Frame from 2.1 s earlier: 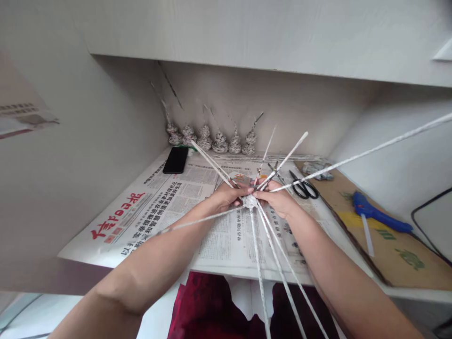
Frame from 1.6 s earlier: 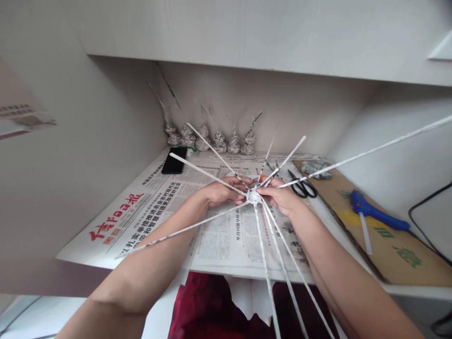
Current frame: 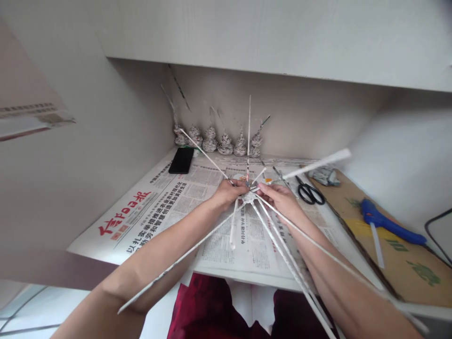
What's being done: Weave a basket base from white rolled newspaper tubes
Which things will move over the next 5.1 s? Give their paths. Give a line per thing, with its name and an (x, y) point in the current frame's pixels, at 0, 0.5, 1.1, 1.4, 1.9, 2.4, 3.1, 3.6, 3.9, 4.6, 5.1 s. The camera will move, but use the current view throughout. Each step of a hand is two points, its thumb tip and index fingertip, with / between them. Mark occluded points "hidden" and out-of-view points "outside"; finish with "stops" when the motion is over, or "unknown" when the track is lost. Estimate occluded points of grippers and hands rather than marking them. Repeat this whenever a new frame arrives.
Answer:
woven newspaper-tube basket base with spokes: (249, 197) (250, 201) (250, 202) (250, 202) (251, 203) (250, 201) (251, 201) (249, 200) (248, 199) (246, 199) (235, 184)
left hand: (253, 189)/(247, 189) (256, 193)/(249, 190) (256, 197)/(250, 192) (255, 198)/(250, 191) (259, 199)/(253, 194) (254, 196)/(250, 193) (260, 196)/(249, 192) (256, 194)/(249, 191) (254, 194)/(248, 191) (254, 192)/(244, 189) (241, 177)/(232, 174)
right hand: (259, 184)/(261, 190) (256, 192)/(259, 195) (255, 190)/(257, 197) (254, 192)/(256, 197) (256, 200)/(257, 199) (254, 200)/(256, 201) (254, 192)/(258, 197) (254, 194)/(258, 193) (255, 190)/(259, 193) (258, 200)/(253, 200) (265, 186)/(264, 186)

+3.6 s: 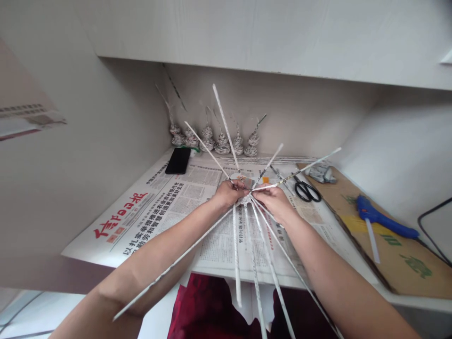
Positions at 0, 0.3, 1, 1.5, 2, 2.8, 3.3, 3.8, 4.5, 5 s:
woven newspaper-tube basket base with spokes: (246, 199) (246, 198) (243, 198) (232, 184) (230, 180) (247, 192) (271, 183) (257, 202) (254, 197) (252, 198)
left hand: (254, 193)/(247, 190) (251, 193)/(246, 190) (251, 191)/(241, 188) (238, 177)/(229, 174) (236, 173)/(228, 172) (251, 183)/(244, 181) (257, 190)/(259, 186) (263, 193)/(253, 195) (256, 188)/(245, 192) (252, 188)/(245, 192)
right hand: (251, 193)/(256, 192) (252, 189)/(256, 192) (255, 199)/(251, 199) (262, 185)/(261, 185) (253, 192)/(248, 196) (249, 182)/(250, 184) (272, 180)/(278, 183) (255, 195)/(258, 197) (256, 191)/(258, 192) (254, 191)/(255, 192)

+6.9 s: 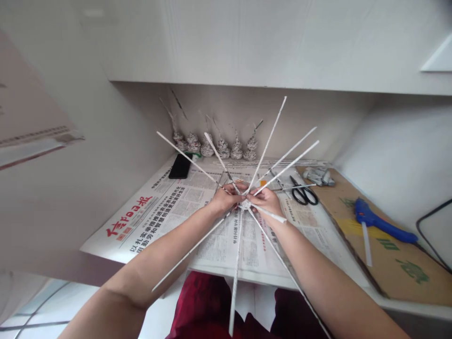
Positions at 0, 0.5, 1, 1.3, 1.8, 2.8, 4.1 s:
left hand: (250, 198)/(248, 190) (249, 190)/(245, 193) (249, 190)/(243, 198) (248, 191)/(242, 197) (254, 182)/(248, 189) (251, 190)/(249, 186) (253, 193)/(250, 190)

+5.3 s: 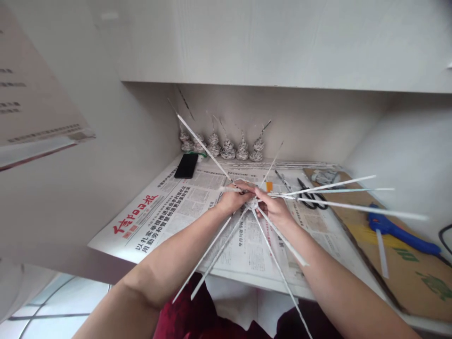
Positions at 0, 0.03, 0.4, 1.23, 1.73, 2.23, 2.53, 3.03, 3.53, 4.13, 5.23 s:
left hand: (255, 194)/(258, 193) (256, 194)/(258, 193) (256, 192)/(250, 193) (258, 193)/(246, 197) (258, 194)/(247, 197) (260, 195)/(254, 195) (256, 193)/(250, 193) (258, 194)/(252, 194) (258, 193)/(253, 193) (256, 192)/(249, 192) (260, 200)/(254, 196)

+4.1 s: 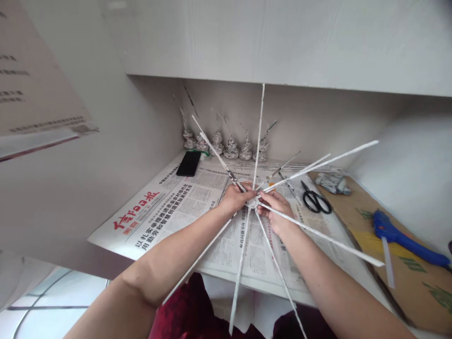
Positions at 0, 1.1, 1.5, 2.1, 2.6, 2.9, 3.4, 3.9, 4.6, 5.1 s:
woven newspaper-tube basket base with spokes: (254, 202) (256, 205) (250, 190) (257, 196) (265, 197) (266, 197) (260, 203) (258, 202) (257, 206) (259, 203)
left hand: (259, 193)/(252, 193) (263, 202)/(257, 197) unknown

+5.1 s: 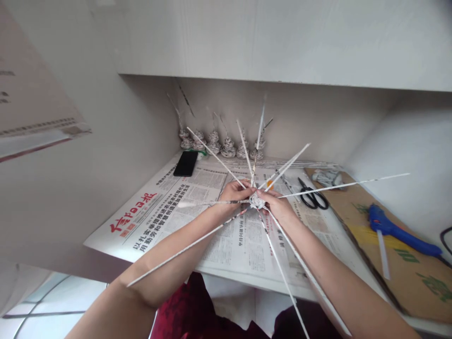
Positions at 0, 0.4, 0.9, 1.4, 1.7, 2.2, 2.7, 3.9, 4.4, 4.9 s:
left hand: (258, 188)/(252, 190) (258, 188)/(253, 190) (258, 187)/(252, 190) (260, 194)/(257, 192) (258, 195)/(257, 193) (255, 195)/(255, 192) (257, 194)/(254, 191) (263, 197)/(258, 196) (256, 193)/(251, 194) (254, 193)/(252, 193)

